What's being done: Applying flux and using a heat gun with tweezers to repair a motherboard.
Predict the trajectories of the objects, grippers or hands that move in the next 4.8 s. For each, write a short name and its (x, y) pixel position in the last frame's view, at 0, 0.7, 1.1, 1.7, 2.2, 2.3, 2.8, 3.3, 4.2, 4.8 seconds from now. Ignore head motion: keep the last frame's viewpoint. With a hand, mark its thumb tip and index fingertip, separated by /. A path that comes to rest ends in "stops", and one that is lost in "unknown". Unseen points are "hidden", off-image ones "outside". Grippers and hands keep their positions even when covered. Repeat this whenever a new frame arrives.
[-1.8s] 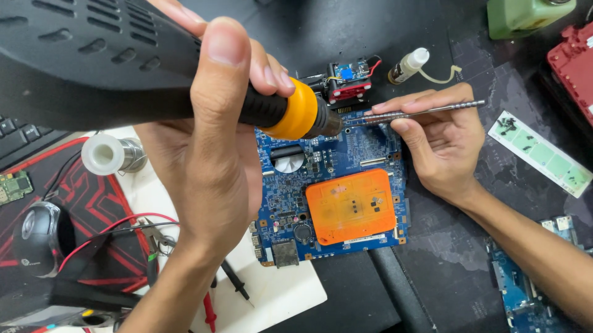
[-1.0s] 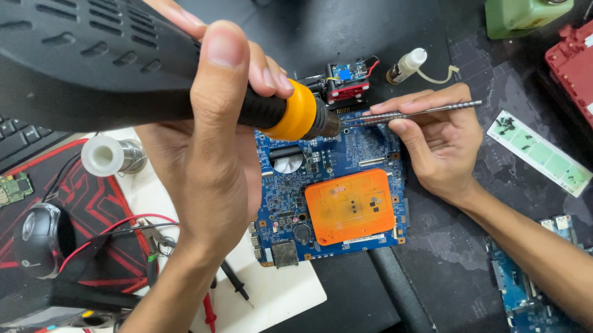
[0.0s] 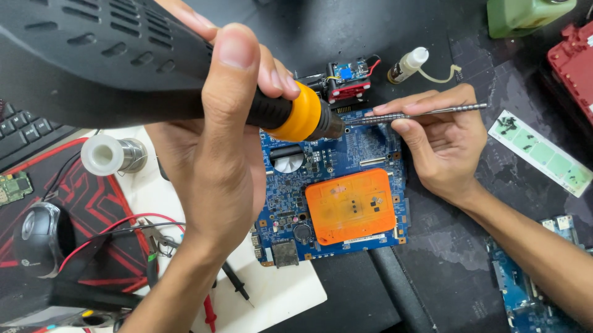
left hand: (240, 60)/(217, 55) (228, 60)/(214, 61) (229, 61)/(214, 58) (231, 63)/(213, 53) (230, 61)/(218, 60) (230, 61)/(216, 60) (235, 61)/(218, 58) (233, 67)/(217, 60) (231, 61)/(212, 56) (233, 58)/(211, 50)

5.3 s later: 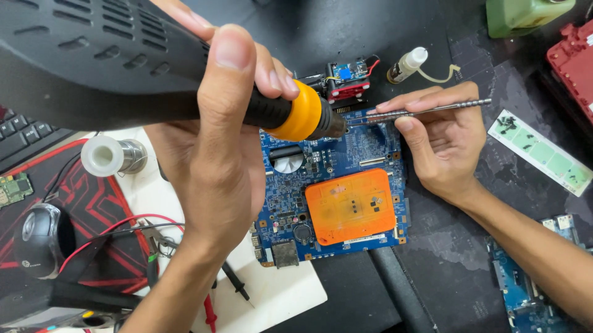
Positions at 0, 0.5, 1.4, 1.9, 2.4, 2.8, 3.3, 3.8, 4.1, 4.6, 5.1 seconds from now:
black and yellow heat gun: (158, 69) (162, 71) (157, 69) (152, 69) (154, 70) (155, 69) (156, 69) (163, 77) (165, 87) hidden outside
metal tweezers: (419, 112) (420, 113) (418, 113) (420, 113) (419, 113) (419, 113) (420, 113) (427, 112) (449, 113) (451, 162) (443, 165)
left hand: (235, 61)/(217, 64) (237, 63)/(219, 59) (229, 62)/(217, 60) (225, 62)/(211, 57) (227, 63)/(213, 62) (230, 63)/(216, 60) (229, 62)/(219, 61) (237, 67)/(218, 61) (246, 70)/(222, 65) unknown
right hand: (402, 120)/(420, 108) (401, 119)/(419, 109) (399, 120)/(418, 110) (403, 119)/(421, 110) (402, 120)/(420, 109) (402, 121)/(419, 110) (402, 119)/(421, 105) (411, 116)/(430, 108) (438, 117)/(459, 108) (440, 178)/(447, 152) (427, 167)/(441, 148)

